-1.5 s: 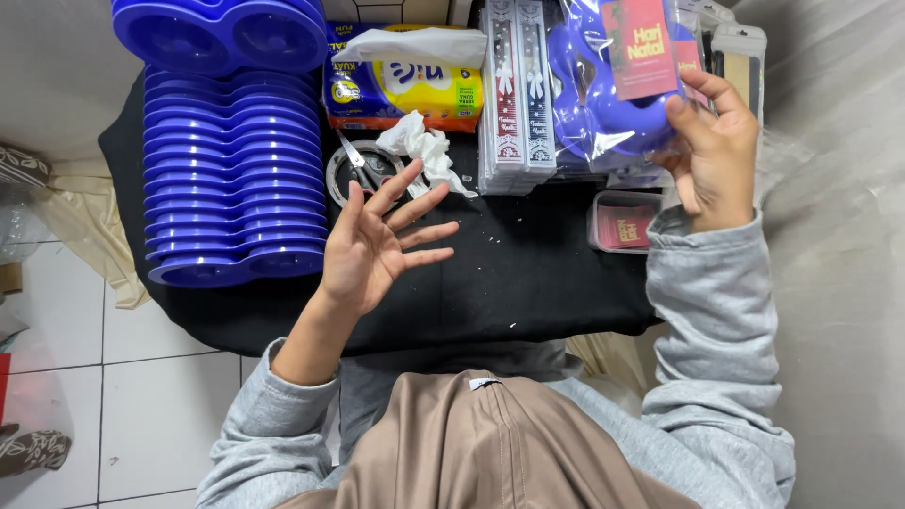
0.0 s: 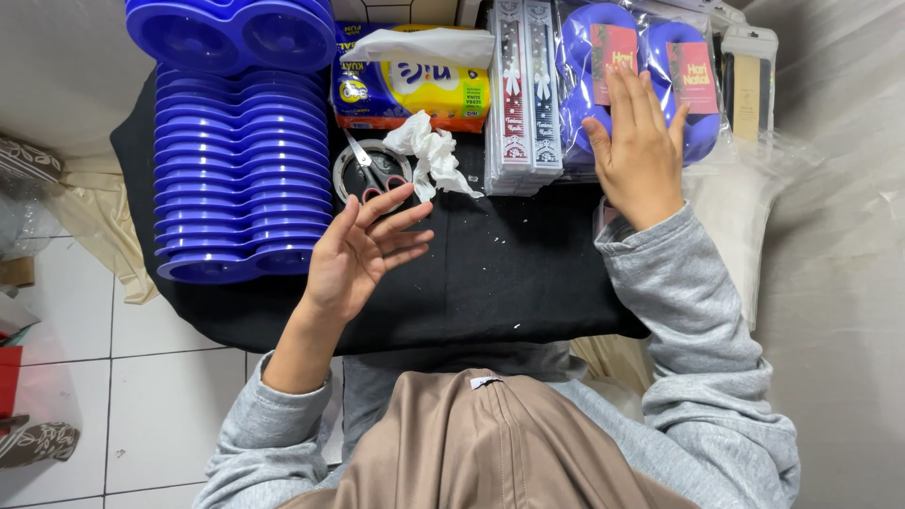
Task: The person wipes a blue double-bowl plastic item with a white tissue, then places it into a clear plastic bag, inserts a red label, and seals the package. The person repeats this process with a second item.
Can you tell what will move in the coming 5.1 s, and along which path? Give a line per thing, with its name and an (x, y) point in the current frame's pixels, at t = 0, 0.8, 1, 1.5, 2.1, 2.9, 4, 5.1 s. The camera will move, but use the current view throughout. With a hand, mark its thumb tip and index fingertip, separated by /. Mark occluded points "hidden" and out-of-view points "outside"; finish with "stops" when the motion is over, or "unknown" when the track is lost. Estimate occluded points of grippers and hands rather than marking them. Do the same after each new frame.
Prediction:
blue double-bowl plastic mold: (231, 35) (231, 35) (228, 33) (204, 18) (291, 44) (492, 70) (457, 25) (487, 68)
crumpled white tissue: (428, 154) (428, 154) (428, 154) (428, 154) (419, 142) (573, 75) (484, 156) (479, 99)
left hand: (354, 197)/(412, 189) (149, 35)/outside (139, 15)/(129, 10) (115, 17)/(97, 20) (210, 62)/(177, 73) (418, 73)/(416, 61) (334, 16)/outside (409, 45)/(446, 48)
right hand: (586, 118)/(610, 69) (447, 259)/(435, 221) (449, 254)/(437, 217) (430, 249)/(412, 202) (440, 159)/(423, 155) (596, 79)/(575, 69) (503, 190)/(474, 172) (480, 139)/(475, 101)

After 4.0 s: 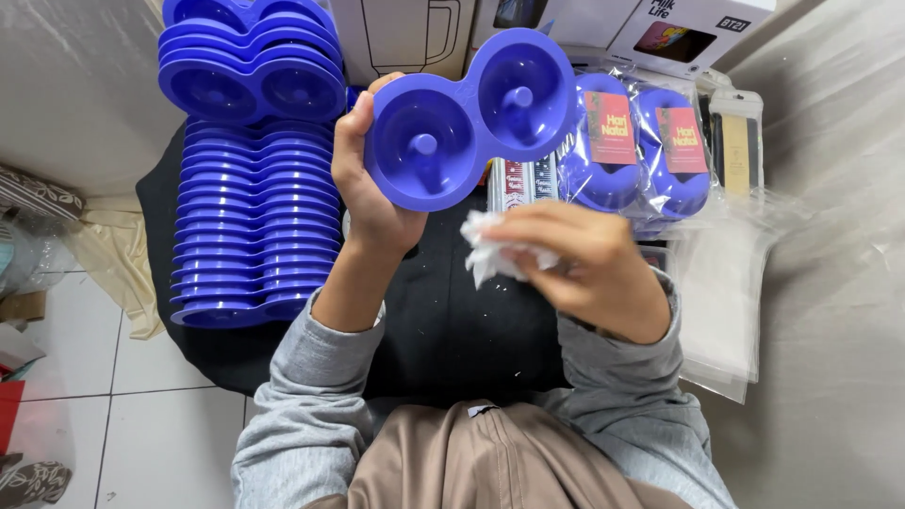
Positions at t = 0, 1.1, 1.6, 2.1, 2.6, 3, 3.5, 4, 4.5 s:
blue double-bowl plastic mold: (472, 119) (498, 149) (500, 136) (525, 169) (519, 158) (491, 136) (510, 154) (521, 162) (523, 169)
crumpled white tissue: (498, 246) (492, 189) (507, 197) (482, 168) (499, 181) (455, 209) (442, 200) (497, 177) (478, 208)
left hand: (360, 100)/(410, 83) (426, 123)/(459, 125) (419, 128)/(448, 108) (461, 142)/(491, 140) (447, 125)/(475, 116) (414, 116)/(448, 103) (431, 120)/(465, 118) (452, 126)/(487, 134) (453, 127)/(483, 142)
right hand: (511, 251)/(484, 237) (489, 203)/(485, 171) (516, 190)/(526, 147) (471, 183)/(462, 177) (525, 219)/(535, 160) (473, 219)/(439, 222) (461, 216)/(424, 206) (502, 185)/(511, 163) (483, 227)/(468, 216)

